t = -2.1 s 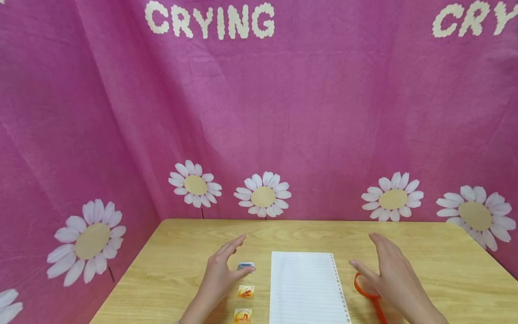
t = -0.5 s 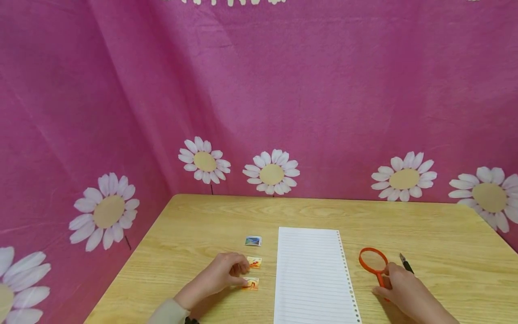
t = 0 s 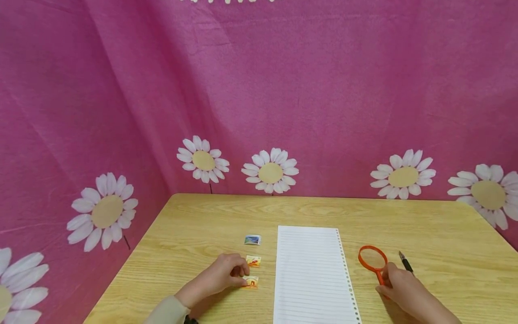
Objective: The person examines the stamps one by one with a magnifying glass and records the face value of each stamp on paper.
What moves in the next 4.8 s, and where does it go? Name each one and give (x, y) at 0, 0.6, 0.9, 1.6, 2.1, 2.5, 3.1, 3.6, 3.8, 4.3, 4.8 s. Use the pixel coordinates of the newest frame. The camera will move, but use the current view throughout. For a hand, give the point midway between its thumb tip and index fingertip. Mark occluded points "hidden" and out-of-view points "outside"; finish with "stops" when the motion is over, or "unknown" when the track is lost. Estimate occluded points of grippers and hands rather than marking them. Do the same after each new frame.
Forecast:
orange magnifying glass: (374, 261) (373, 260) (371, 257) (371, 255) (363, 256) (355, 258) (342, 263) (332, 266) (328, 267) (317, 270) (305, 275)
right hand: (377, 278) (381, 275) (381, 273) (384, 272) (379, 273) (371, 274) (363, 272) (352, 271) (348, 272) (337, 271) (327, 276)

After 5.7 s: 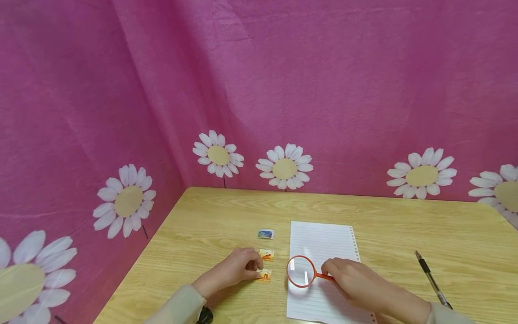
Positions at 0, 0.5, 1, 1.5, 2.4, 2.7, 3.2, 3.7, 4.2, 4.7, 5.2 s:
orange magnifying glass: (304, 272) (297, 272) (290, 273) (284, 274) (275, 274) (275, 274) (275, 273) (275, 274) (280, 273) (288, 273) (296, 273)
right hand: (325, 272) (317, 271) (312, 271) (306, 271) (295, 270) (297, 270) (297, 270) (297, 270) (303, 270) (311, 271) (319, 270)

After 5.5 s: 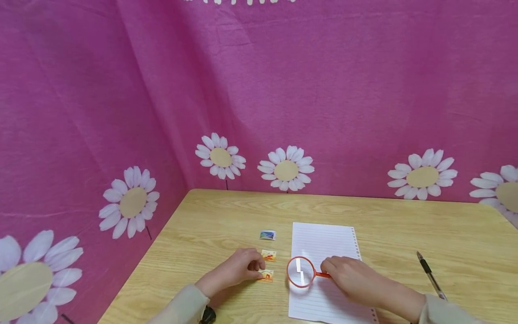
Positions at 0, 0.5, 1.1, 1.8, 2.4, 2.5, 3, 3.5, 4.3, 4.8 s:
orange magnifying glass: (304, 273) (318, 271) (334, 270) (348, 269) (363, 270) (366, 270) (379, 271) (384, 270) (390, 263) (391, 264)
right hand: (327, 270) (342, 270) (359, 271) (368, 275) (385, 276) (387, 276) (399, 281) (403, 280) stops

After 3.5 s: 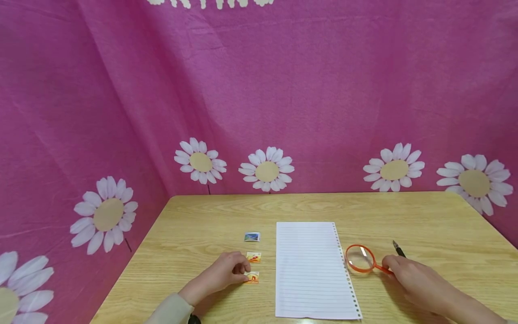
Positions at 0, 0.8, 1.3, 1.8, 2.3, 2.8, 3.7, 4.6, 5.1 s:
left hand: (253, 270) (253, 270) (253, 270) (253, 270) (253, 270) (253, 271) (273, 281) (282, 295) (282, 297)
right hand: (381, 269) (385, 266) (384, 267) (387, 272) (381, 281) (379, 283) (383, 267) (391, 248) (392, 247)

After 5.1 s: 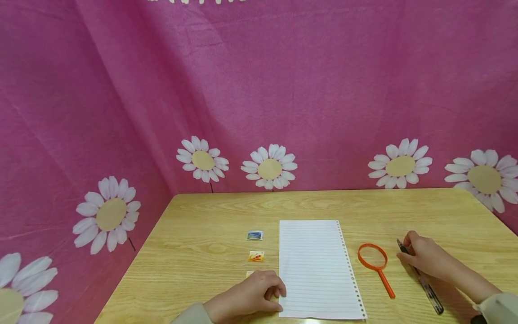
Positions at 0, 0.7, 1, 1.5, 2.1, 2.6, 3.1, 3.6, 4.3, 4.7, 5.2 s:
black and clear pen: (421, 276) (424, 284) (425, 287) (425, 288) (415, 265) (420, 256) (406, 264) (381, 262) (352, 249) (332, 245) (319, 240)
right hand: (398, 246) (397, 245) (401, 248) (408, 249) (399, 240) (393, 243) (382, 248) (367, 244) (346, 239) (337, 238) (326, 236)

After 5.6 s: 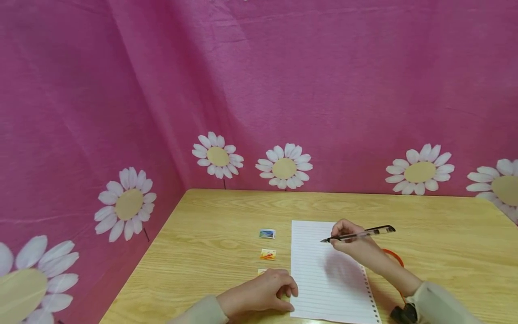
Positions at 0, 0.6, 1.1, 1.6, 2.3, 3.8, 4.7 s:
black and clear pen: (359, 234) (348, 234) (341, 235) (332, 239) (325, 242) (325, 244) (328, 239)
right hand: (332, 236) (322, 236) (316, 238) (312, 244) (310, 247) (311, 250) (313, 245)

